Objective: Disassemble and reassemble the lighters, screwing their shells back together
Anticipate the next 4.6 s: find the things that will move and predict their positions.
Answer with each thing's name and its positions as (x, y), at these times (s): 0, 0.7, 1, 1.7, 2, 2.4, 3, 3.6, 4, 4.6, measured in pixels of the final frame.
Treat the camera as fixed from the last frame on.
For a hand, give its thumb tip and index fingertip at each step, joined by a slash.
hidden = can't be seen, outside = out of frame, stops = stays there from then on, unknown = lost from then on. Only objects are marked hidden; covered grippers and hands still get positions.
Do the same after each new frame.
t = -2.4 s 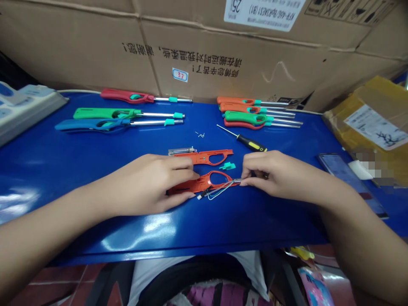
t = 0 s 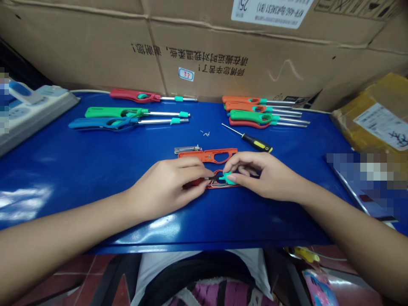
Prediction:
teal plastic trigger: (228, 178) (227, 174) (227, 178) (222, 178) (221, 177) (221, 178) (222, 177) (222, 180) (223, 182) (220, 184)
right hand: (228, 178)/(227, 177) (227, 172)/(225, 169) (225, 177)/(225, 174) (225, 184)/(220, 176) (231, 181)/(220, 173) (238, 181)/(236, 183) (237, 186)/(238, 189) (225, 179)/(224, 181) (223, 177)/(225, 184) (227, 189)/(226, 190)

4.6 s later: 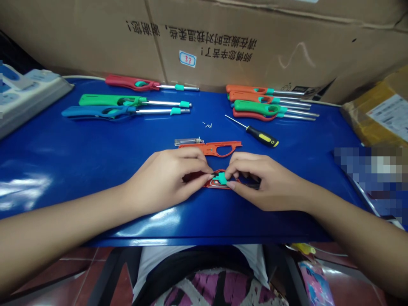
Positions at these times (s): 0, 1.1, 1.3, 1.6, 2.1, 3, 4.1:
left hand: (209, 176)/(212, 178) (204, 187)/(214, 184) (205, 185)/(216, 186) (206, 185)/(213, 187) (207, 186)/(215, 189) (203, 183)/(213, 179) (203, 184)/(214, 181)

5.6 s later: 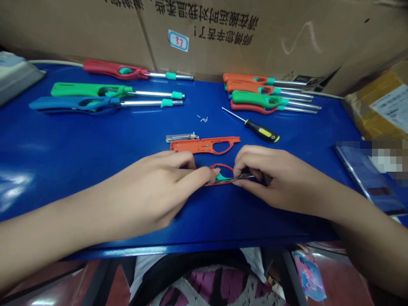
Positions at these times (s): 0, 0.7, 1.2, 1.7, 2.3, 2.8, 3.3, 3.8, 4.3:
orange lighter body with metal nozzle: (216, 180) (217, 181) (217, 182) (215, 184) (217, 183) (211, 176) (209, 173) (215, 167) (215, 172)
teal plastic trigger: (221, 178) (222, 177) (219, 178) (218, 183) (222, 178) (220, 172) (220, 172) (220, 172) (226, 167)
clear lighter gas tank: (182, 137) (182, 137) (182, 137) (182, 137) (182, 137) (181, 137) (179, 137) (186, 138) (200, 168)
left hand: (195, 187)/(215, 178) (207, 195)/(214, 182) (209, 190)/(210, 187) (212, 192)/(211, 181) (206, 191)/(213, 181) (203, 166)/(200, 154) (188, 142)/(182, 137) (192, 145)/(193, 140) (207, 177)/(215, 171)
right hand: (242, 180)/(239, 180) (238, 175)/(237, 179) (240, 177)/(231, 175) (230, 178)/(226, 182) (236, 179)/(236, 183) (234, 174)/(236, 178) (233, 173)/(236, 177) (239, 169)/(239, 172) (232, 168)/(231, 167)

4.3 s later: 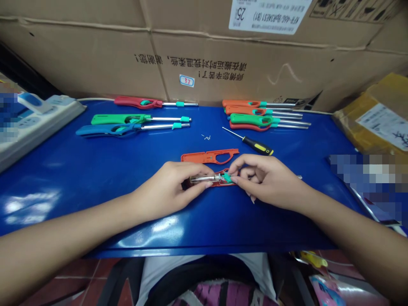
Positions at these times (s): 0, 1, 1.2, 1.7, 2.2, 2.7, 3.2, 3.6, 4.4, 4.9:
left hand: (211, 186)/(217, 181) (211, 187)/(220, 181) (211, 187)/(221, 182) (212, 186)/(223, 182) (212, 186)/(223, 183) (212, 187)/(223, 183) (214, 185)/(224, 181) (214, 185)/(223, 179) (213, 187)/(226, 180) (214, 187)/(226, 181)
right hand: (232, 178)/(231, 177) (230, 181)/(230, 186) (230, 181)/(230, 187) (230, 182)/(230, 188) (229, 182)/(230, 187) (229, 182)/(230, 187) (228, 181)/(228, 185) (230, 177)/(226, 180) (229, 179)/(225, 182) (229, 180)/(224, 183)

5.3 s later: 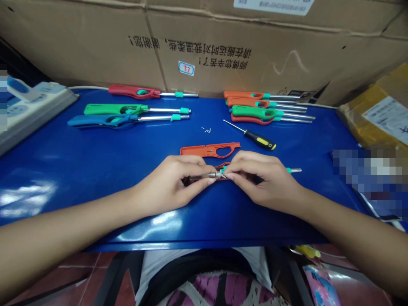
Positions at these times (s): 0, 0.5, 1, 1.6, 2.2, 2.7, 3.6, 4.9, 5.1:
teal plastic trigger: (224, 169) (225, 169) (226, 168) (226, 170) (225, 170) (224, 172) hidden (233, 170) (233, 170)
left hand: (214, 182)/(225, 177) (215, 183)/(227, 178) (216, 182)/(226, 176) (215, 183)/(227, 178) (213, 184)/(224, 176) (205, 181)/(212, 177) (213, 179)/(214, 178) (201, 169)/(211, 164) (203, 173)/(218, 166)
right hand: (231, 175)/(225, 179) (230, 180)/(227, 182) (231, 178)/(225, 178) (231, 181)/(226, 186) (231, 178)/(224, 177) (233, 176)/(224, 169) (228, 184)/(214, 171) (253, 158)/(239, 155) (247, 176)/(239, 167)

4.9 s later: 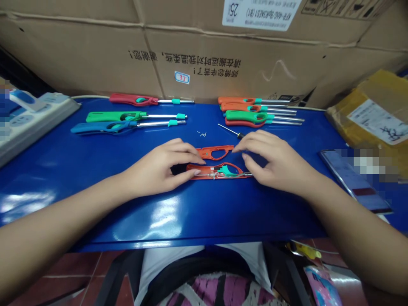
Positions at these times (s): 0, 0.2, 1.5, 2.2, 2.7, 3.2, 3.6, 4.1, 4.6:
orange lighter shell cover: (208, 153) (208, 153) (208, 153) (208, 153) (207, 153) (205, 154) (206, 148) (214, 159) (213, 170)
left hand: (197, 171)/(206, 165) (198, 174)/(212, 167) (197, 178)/(215, 175) (191, 172)/(200, 171) (192, 166)/(201, 159) (183, 155)/(193, 152) (190, 153)/(197, 141) (196, 170)/(199, 155) (197, 178)/(202, 167)
right hand: (245, 159)/(232, 157) (239, 176)/(233, 168) (235, 175)/(231, 172) (238, 173)/(233, 174) (238, 168)/(232, 167) (233, 158)/(229, 157) (231, 153)/(233, 154) (233, 169)/(227, 151) (232, 178)/(229, 168)

